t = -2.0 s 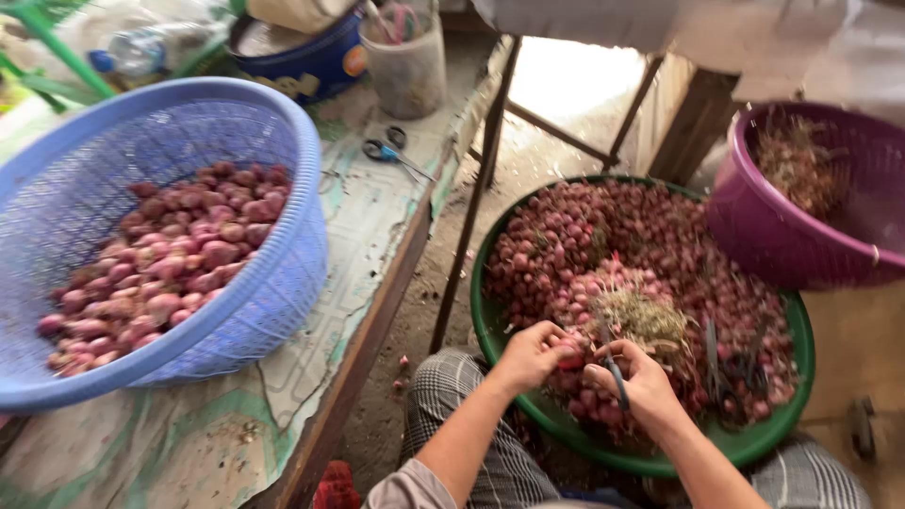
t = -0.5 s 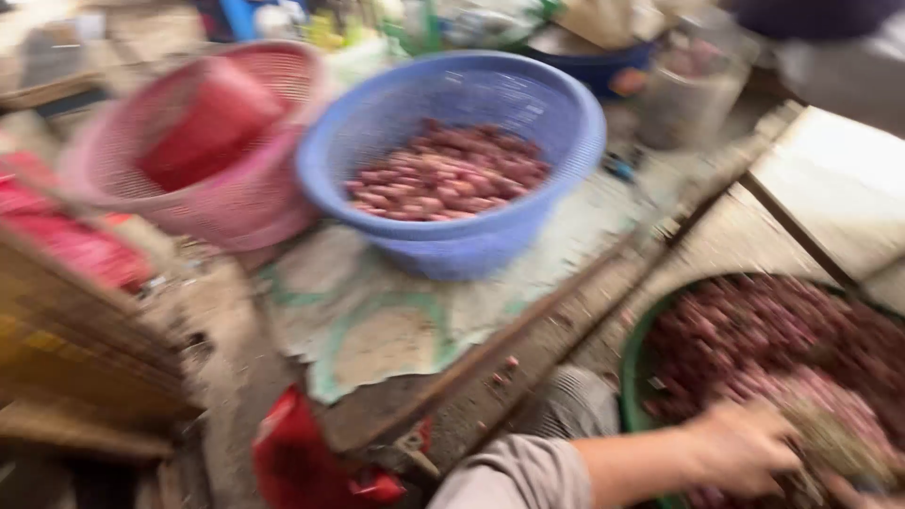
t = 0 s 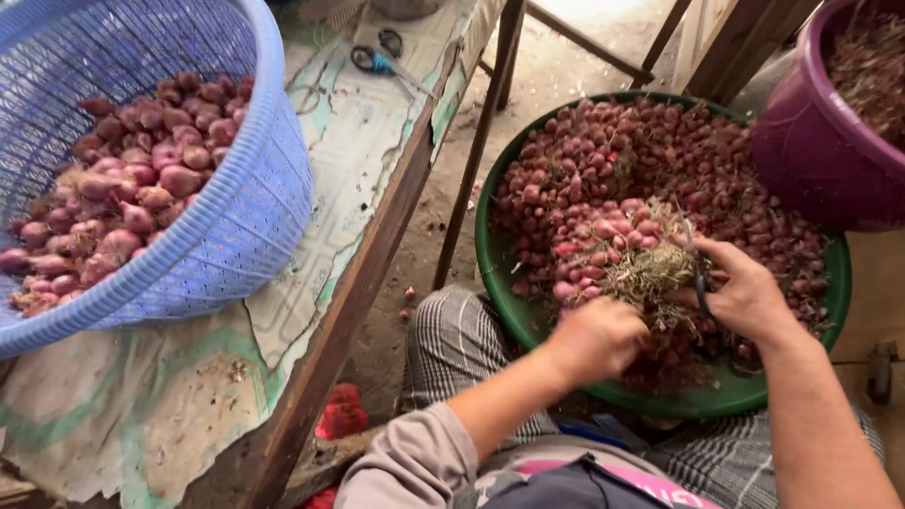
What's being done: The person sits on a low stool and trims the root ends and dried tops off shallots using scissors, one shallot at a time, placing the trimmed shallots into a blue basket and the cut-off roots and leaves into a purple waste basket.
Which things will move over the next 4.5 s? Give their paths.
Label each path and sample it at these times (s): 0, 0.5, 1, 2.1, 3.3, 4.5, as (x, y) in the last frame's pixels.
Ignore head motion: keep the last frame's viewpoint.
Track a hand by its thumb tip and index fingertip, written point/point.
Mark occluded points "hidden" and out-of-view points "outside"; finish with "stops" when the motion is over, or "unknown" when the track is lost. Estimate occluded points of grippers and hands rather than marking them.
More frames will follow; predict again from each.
dark-handled scissors: (697, 271) (650, 328) (618, 311) (633, 329) (627, 301) (653, 339)
left hand: (631, 343)/(641, 332) (597, 265)/(591, 250) (580, 254)/(575, 247) (588, 283)/(581, 268) (592, 287)/(594, 275) (575, 279)/(571, 279)
right hand: (675, 289)/(694, 238) (634, 343)/(637, 333) (605, 325)/(609, 329) (620, 341)/(624, 341) (603, 307)/(623, 273) (627, 342)/(644, 326)

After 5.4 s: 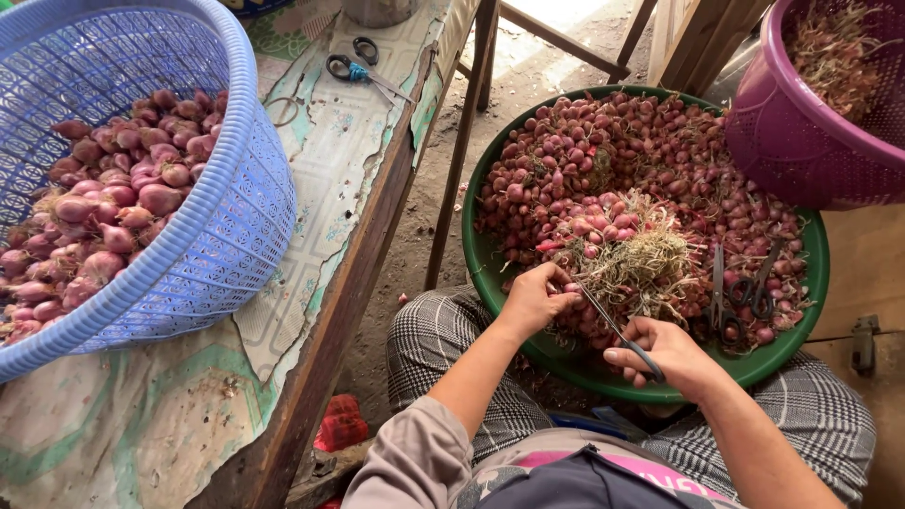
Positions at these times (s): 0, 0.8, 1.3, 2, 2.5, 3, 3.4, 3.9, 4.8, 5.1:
dark-handled scissors: (619, 334) (629, 331) (608, 314) (615, 346) (617, 336) (628, 352) (606, 329) (576, 267) (691, 309) (650, 369)
small pink shallot: hidden hidden hidden hidden (542, 285) (549, 290) (547, 295) (525, 263) hidden hidden
left hand: (581, 298)/(568, 284) (577, 290)/(566, 281) (573, 287)/(561, 284) (547, 293)/(542, 284) (545, 289)/(545, 284) (565, 298)/(556, 289) (566, 302)/(565, 300) (549, 250)/(550, 250) (582, 294)/(572, 279) (574, 306)/(568, 290)
right hand: (610, 353)/(621, 350) (617, 349)/(628, 345) (597, 330)/(606, 326) (594, 352)/(607, 341) (592, 339)/(608, 329) (613, 365)/(626, 352) (588, 340)/(606, 330) (548, 279)/(551, 244) (667, 323)/(674, 306) (639, 384)/(647, 367)

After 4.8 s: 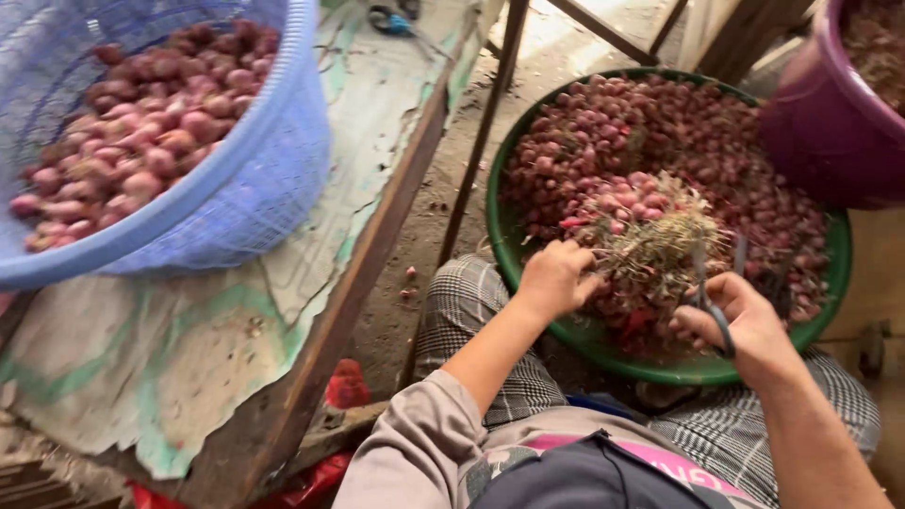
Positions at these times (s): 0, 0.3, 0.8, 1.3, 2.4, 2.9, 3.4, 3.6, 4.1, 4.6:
dark-handled scissors: (706, 300) (656, 358) (633, 347) (618, 336) (647, 346) (618, 322) (643, 335) (636, 333) (644, 331) (632, 336)
left hand: (596, 277)/(588, 262) (585, 290)/(580, 274) (574, 288)/(575, 285) (575, 295)/(572, 295) (589, 285)/(576, 274) (590, 296)/(575, 291) (593, 277)/(583, 267) (589, 287)/(581, 282) (573, 269)/(567, 264) (580, 278)/(571, 274)
right hand: (679, 311)/(688, 296) (644, 370)/(652, 356) (624, 365)/(632, 350) (602, 350)/(616, 332) (623, 354)/(636, 334) (609, 340)/(628, 327) (626, 346)/(642, 332) (620, 347)/(636, 332) (620, 336)/(635, 320) (617, 345)/(627, 338)

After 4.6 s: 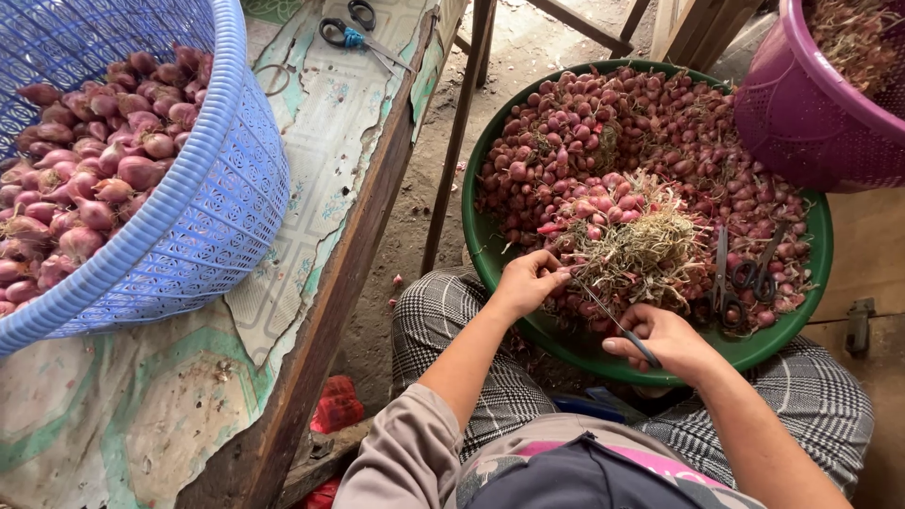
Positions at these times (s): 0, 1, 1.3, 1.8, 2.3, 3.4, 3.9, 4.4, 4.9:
dark-handled scissors: (622, 331) (630, 320) (623, 328) (605, 316) (630, 322) (593, 319) (594, 315) (596, 288) (480, 155)
left hand: (567, 276)/(558, 273) (581, 275)/(580, 258) (569, 271)/(565, 267) (570, 280)/(569, 285) (546, 263)/(540, 269) (554, 295)/(544, 295) (562, 298)/(556, 294) (563, 268)/(566, 271) (362, 74)/(338, 79)
right hand: (607, 342)/(618, 333) (607, 326)/(617, 313) (608, 341)/(619, 329) (589, 329)/(601, 318) (611, 331)/(621, 320) (581, 336)/(595, 318) (584, 337)/(597, 314) (573, 301)/(582, 265) (451, 213)/(449, 131)

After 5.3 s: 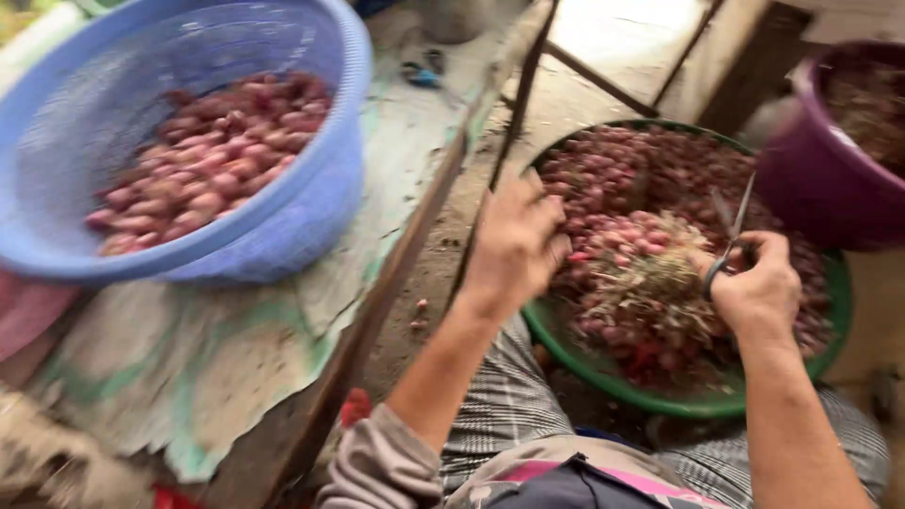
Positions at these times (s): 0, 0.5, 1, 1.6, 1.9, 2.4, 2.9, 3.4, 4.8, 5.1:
dark-handled scissors: (731, 245) (711, 285) (757, 301) (640, 371) (636, 362) (640, 370) (635, 360) (639, 377) (630, 360) (652, 365)
tied bunch of shallots with dried tops: (651, 287) (658, 277) (665, 286) (667, 278) stops
left hand: (564, 249)/(556, 210) (657, 393)/(666, 325) (609, 289)/(617, 271) (619, 313)/(608, 306) (613, 321)/(600, 317) (600, 297)/(594, 288) (592, 309)/(587, 304) (593, 324)/(582, 313) (589, 314)/(588, 316) (598, 304)/(592, 301)
right hand: (682, 258)/(733, 242) (669, 290)/(700, 245) (715, 307)/(741, 285) (625, 377)/(624, 375) (622, 371)/(624, 372) (627, 382)/(628, 379) (621, 372)/(624, 368) (625, 391)/(630, 386) (615, 368)/(622, 366) (636, 376)/(639, 370)

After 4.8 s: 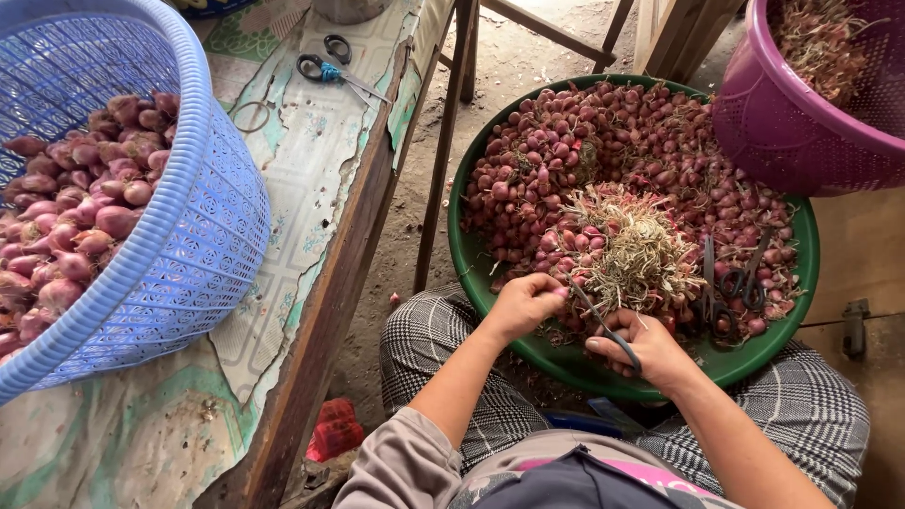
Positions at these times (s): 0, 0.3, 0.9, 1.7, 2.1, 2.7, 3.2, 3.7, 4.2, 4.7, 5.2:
dark-handled scissors: (607, 331) (629, 333) (628, 345) (635, 345) (625, 357) (624, 338) (515, 217) (682, 187) (677, 249) (734, 279) (633, 329)
tied bunch of shallots with dried tops: (625, 259) (625, 259) (625, 259) (625, 259) (625, 259) (625, 259) (625, 259) (625, 259) (635, 260) (639, 272) (637, 275)
left hand: (561, 292)/(560, 292) (568, 280)/(562, 277) (581, 291)/(572, 268) (565, 298)/(564, 304) (580, 312)/(572, 315) (568, 305)/(568, 305) (464, 209)/(457, 216) (478, 207)/(447, 170) (596, 313)/(596, 275) (590, 282)/(587, 265) (600, 290)/(590, 285)
right hand: (592, 342)/(600, 337) (614, 348)/(617, 339) (619, 365)/(621, 359) (620, 364)/(636, 355) (616, 375)/(625, 369) (599, 345)/(605, 329) (497, 261)/(491, 208) (636, 221)/(692, 186) (651, 269)/(673, 215) (690, 300)/(715, 271) (620, 343)/(627, 344)

